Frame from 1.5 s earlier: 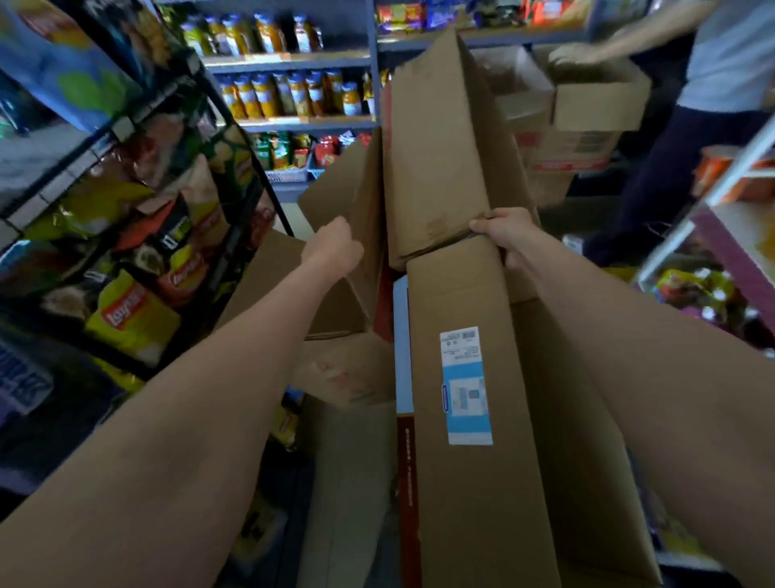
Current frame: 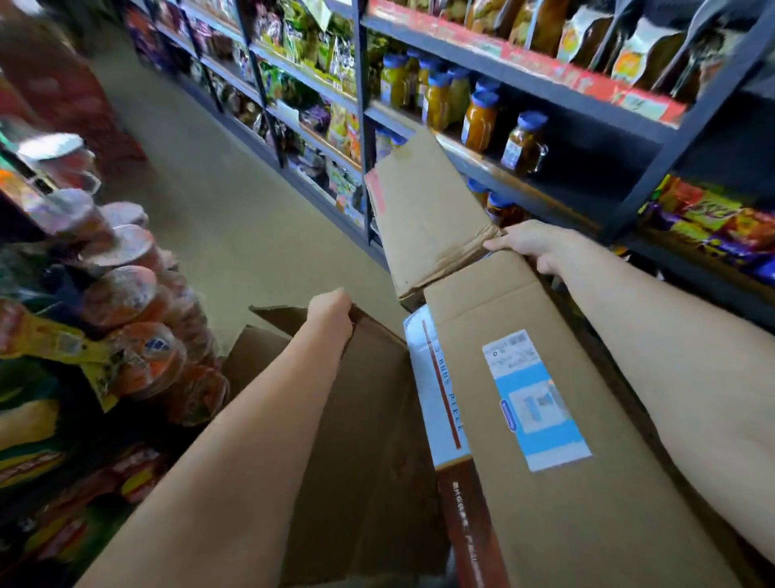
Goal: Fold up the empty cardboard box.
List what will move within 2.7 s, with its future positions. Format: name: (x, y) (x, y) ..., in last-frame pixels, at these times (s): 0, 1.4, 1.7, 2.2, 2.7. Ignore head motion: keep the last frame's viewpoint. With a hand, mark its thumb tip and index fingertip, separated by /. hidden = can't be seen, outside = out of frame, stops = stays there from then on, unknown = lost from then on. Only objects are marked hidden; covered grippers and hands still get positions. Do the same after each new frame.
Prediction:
open cardboard box with red tape: (357, 436) (235, 156) (182, 131) (147, 136) (154, 138)
plain worn cardboard box: (426, 212) (206, 26) (172, 42) (175, 90) (192, 121)
cardboard box with blue and white label: (545, 424) (332, 117) (276, 117) (232, 138) (226, 157)
left hand: (342, 305)/(352, 306) (205, 114)/(205, 115) (157, 98)/(151, 101) (157, 129)/(153, 130) (178, 147)/(173, 147)
right hand: (476, 250)/(481, 248) (263, 53)/(263, 57) (212, 62)/(218, 66) (198, 112)/(200, 115) (204, 145)/(202, 145)

